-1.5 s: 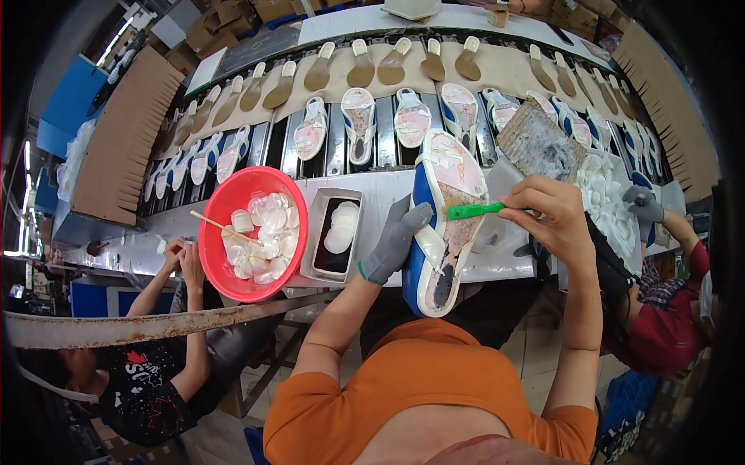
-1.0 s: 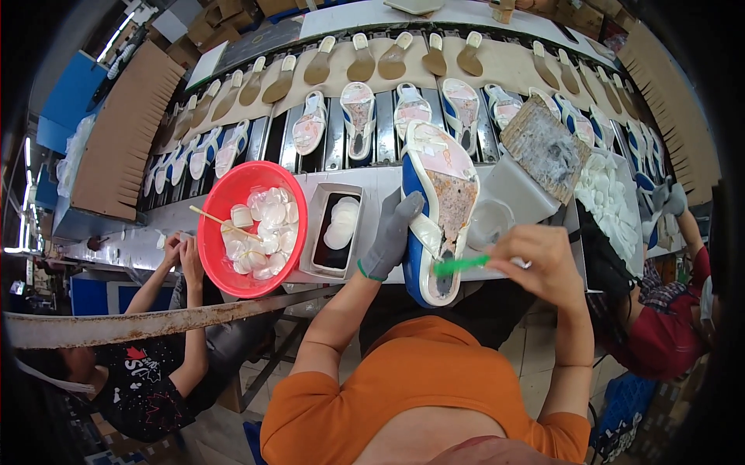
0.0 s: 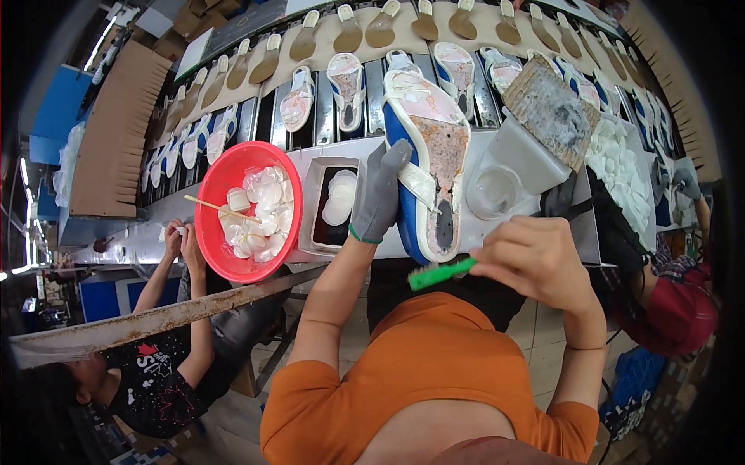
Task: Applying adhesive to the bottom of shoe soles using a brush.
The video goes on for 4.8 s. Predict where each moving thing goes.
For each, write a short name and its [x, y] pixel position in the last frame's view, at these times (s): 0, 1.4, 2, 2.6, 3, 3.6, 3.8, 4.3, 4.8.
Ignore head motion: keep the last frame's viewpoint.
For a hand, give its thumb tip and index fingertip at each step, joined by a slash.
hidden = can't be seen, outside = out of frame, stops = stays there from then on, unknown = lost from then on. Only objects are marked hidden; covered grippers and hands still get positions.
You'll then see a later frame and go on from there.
green brush: [448, 272] [438, 236] [460, 154] [494, 171] [517, 117] [611, 133] [616, 130] [664, 133] [673, 132]
blue and white wedge sandal: [427, 163] [379, 147] [395, 183] [442, 199] [426, 197] [389, 179] [382, 183] [380, 183] [392, 177]
white padding strip: hidden hidden hidden hidden hidden hidden hidden [630, 136] [597, 149]
left hand: [399, 143]/[417, 137] [353, 176]/[354, 159] [355, 193]/[374, 167] [415, 201]/[433, 176] [412, 191]/[421, 162] [386, 184]/[402, 157] [373, 183]/[390, 156] [355, 172]/[373, 151] [360, 156]/[385, 141]
right hand: [482, 267]/[492, 258] [472, 240]/[482, 231] [483, 169]/[493, 160] [515, 172]/[527, 175] [531, 147]/[541, 146] [603, 158]/[616, 149] [607, 156]/[617, 147] [641, 147]/[642, 149] [647, 141]/[648, 141]

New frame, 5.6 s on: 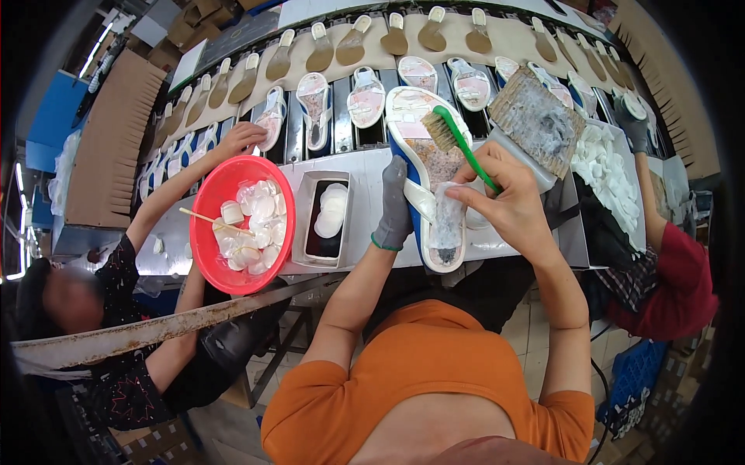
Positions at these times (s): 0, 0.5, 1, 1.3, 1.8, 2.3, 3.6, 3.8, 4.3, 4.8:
green brush: [463, 145] [448, 214] [450, 232] [457, 239] [483, 176] [437, 203] [418, 269] [450, 283] [456, 202] [463, 138]
blue and white wedge sandal: [431, 172] [431, 172] [404, 172] [407, 176] [415, 181] [416, 181] [407, 184] [406, 187] [419, 190] [423, 192]
white padding strip: [447, 216] [447, 221] [428, 201] [427, 218] [434, 234] [443, 231] [423, 203] [423, 205] [432, 229] [439, 213]
left hand: [392, 156]/[416, 146] [390, 166]/[411, 156] [369, 155]/[397, 143] [374, 159]/[400, 147] [386, 175]/[404, 161] [386, 181]/[405, 171] [374, 166]/[407, 155] [374, 168]/[405, 156] [387, 176]/[404, 166] [390, 181]/[409, 169]
right hand: [456, 197]/[465, 185] [453, 216]/[457, 192] [477, 239]/[472, 227] [478, 242]/[472, 232] [470, 218]/[476, 206] [453, 218]/[463, 206] [451, 275]/[439, 245] [467, 287]/[453, 255] [478, 215]/[478, 198] [482, 165]/[485, 150]

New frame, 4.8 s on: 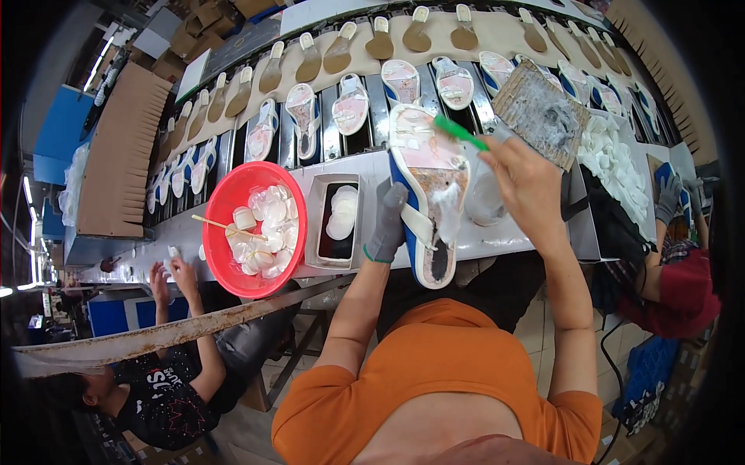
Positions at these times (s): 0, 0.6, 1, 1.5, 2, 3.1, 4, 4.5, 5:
green brush: [466, 136] [424, 229] [412, 267] [521, 188] [577, 173] [565, 152] [520, 187] [473, 181] [506, 194]
blue and white wedge sandal: [430, 192] [416, 187] [404, 182] [397, 176] [268, 116] [215, 154] stops
blue and white wedge sandal: [302, 119] [302, 119] [302, 119] [302, 119] [302, 119] [302, 119] [272, 93] [433, 178] [390, 217]
white padding strip: [447, 212] [437, 193] [425, 203] [410, 192] [265, 94] hidden hidden hidden hidden
left hand: [396, 182]/[415, 169] [382, 171]/[406, 165] [373, 167]/[399, 155] [357, 155]/[387, 138] [235, 125]/[241, 110] [303, 86]/[267, 96] [293, 103]/[268, 83] [434, 210]/[409, 143] [423, 227]/[419, 207]
right hand: [486, 162]/[489, 147] [453, 235]/[453, 221] [459, 270]/[443, 239] [500, 217]/[500, 175] [537, 185]/[542, 191] [550, 162]/[544, 167] [515, 213]/[516, 201] [462, 200]/[456, 171] [509, 218]/[516, 204]

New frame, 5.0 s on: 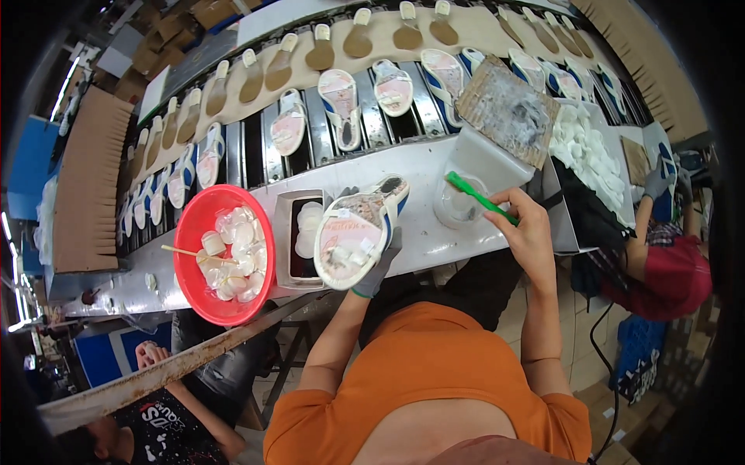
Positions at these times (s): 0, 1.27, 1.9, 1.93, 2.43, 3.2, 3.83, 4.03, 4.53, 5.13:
green brush: [480, 198] [421, 254] [431, 208] [432, 208] [432, 199] [407, 273] [404, 253] [387, 285] [377, 297] [450, 217]
blue and white wedge sandal: [361, 230] hidden hidden hidden hidden hidden [392, 247] [385, 241] [370, 227] [351, 210]
right hand: [484, 222]/[490, 207] [435, 260]/[431, 251] [440, 221]/[441, 218] [442, 216]/[443, 213] [441, 207]/[444, 203] [426, 278]/[425, 267] [426, 261]/[427, 255] [413, 281]/[413, 271] [407, 287]/[403, 278] [465, 228]/[465, 222]

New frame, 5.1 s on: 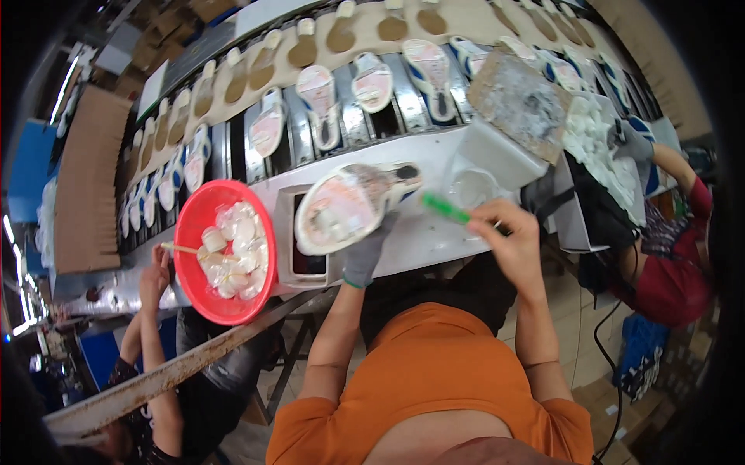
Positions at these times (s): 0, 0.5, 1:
green brush: [456, 214] [483, 208] [465, 210]
blue and white wedge sandal: [353, 206] [369, 226] [415, 228]
left hand: [394, 220]/[380, 199] [332, 212]/[359, 192] [386, 221]/[403, 202]
right hand: [473, 225]/[472, 219] [498, 220]/[499, 220] [478, 217]/[477, 207]

